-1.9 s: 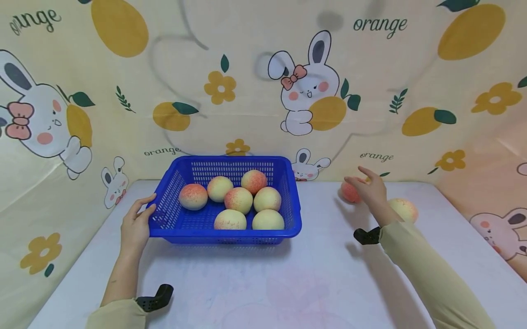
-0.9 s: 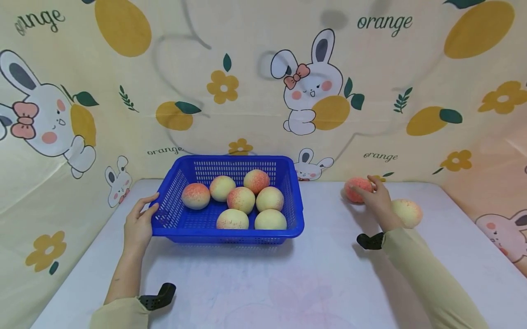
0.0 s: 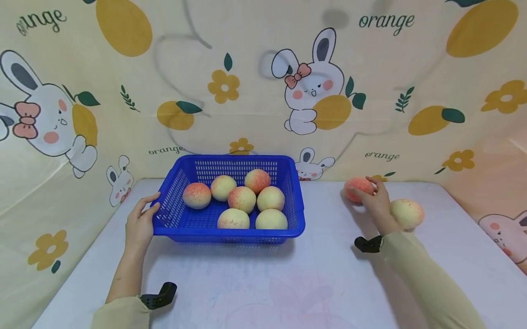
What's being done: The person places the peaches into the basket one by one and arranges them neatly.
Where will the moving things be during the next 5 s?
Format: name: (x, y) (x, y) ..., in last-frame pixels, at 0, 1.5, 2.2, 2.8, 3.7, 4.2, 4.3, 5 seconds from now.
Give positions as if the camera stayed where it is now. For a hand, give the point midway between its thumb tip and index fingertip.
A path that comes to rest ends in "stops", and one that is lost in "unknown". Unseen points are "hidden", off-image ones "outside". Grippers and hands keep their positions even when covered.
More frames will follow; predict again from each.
red-blushed peach: (358, 190) (334, 186) (319, 174) (294, 160) (257, 161) (242, 168) (241, 169) (224, 181)
right hand: (364, 181) (341, 177) (325, 165) (301, 151) (262, 153) (246, 161) (244, 162) (227, 174)

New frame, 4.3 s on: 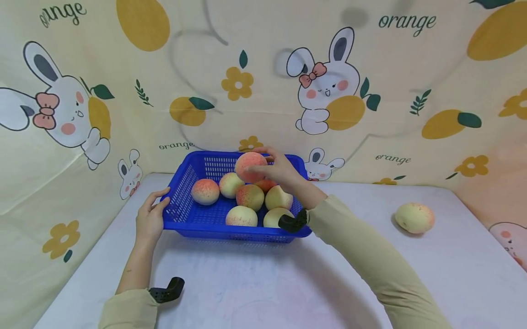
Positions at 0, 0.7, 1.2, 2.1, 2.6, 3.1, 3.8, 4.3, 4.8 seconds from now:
red-blushed peach: (251, 167) (234, 179) (229, 188) (222, 196) (220, 201) (217, 204) (212, 214) stops
right hand: (255, 160) (237, 172) (228, 182) (221, 191) (222, 194) (221, 195) (238, 187) (261, 180) (279, 176)

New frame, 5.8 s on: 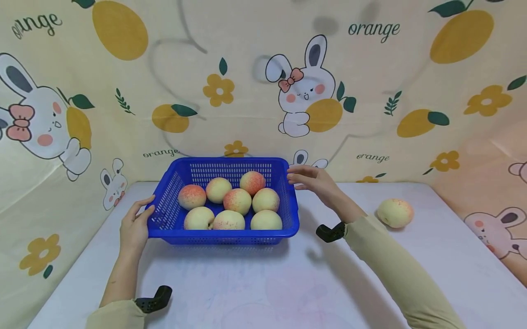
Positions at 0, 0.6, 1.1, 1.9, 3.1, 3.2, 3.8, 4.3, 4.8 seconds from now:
right hand: (294, 174) (310, 176) (323, 181) (346, 187) (375, 187) (377, 187) (386, 188) (393, 194) (396, 201)

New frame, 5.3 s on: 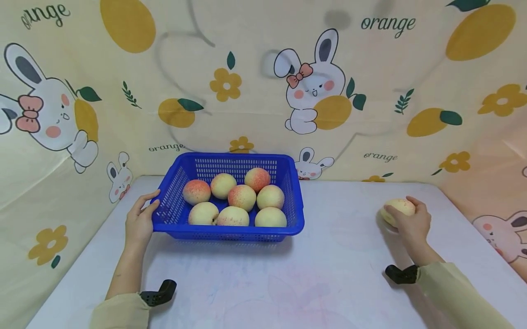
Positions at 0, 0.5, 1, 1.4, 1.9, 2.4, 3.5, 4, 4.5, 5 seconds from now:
pale yellow peach: (399, 211) (390, 207) (379, 203) (369, 201) (357, 199) (344, 197) (311, 177) (289, 170) (266, 166) (247, 170)
right hand: (403, 201) (394, 195) (384, 192) (375, 190) (363, 188) (350, 186) (315, 165) (296, 158) (272, 156) (252, 158)

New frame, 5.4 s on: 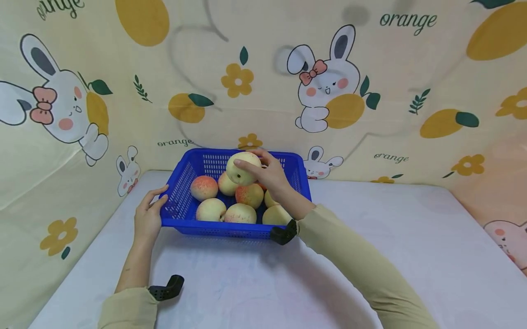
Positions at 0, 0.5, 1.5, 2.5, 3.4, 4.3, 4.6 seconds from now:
pale yellow peach: (244, 168) (227, 173) (202, 182) (187, 198) (193, 194) stops
right hand: (247, 157) (228, 161) (200, 171) (192, 187) (209, 176) (227, 175) (239, 175)

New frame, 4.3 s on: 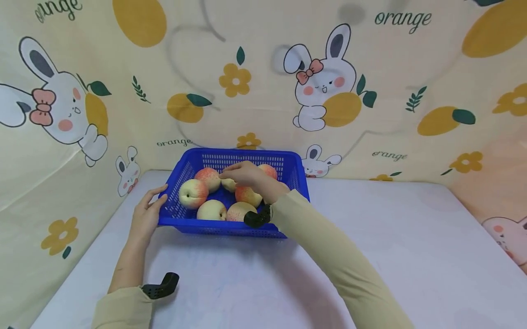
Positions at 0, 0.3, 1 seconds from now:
right hand: (226, 175) (237, 175) (262, 175)

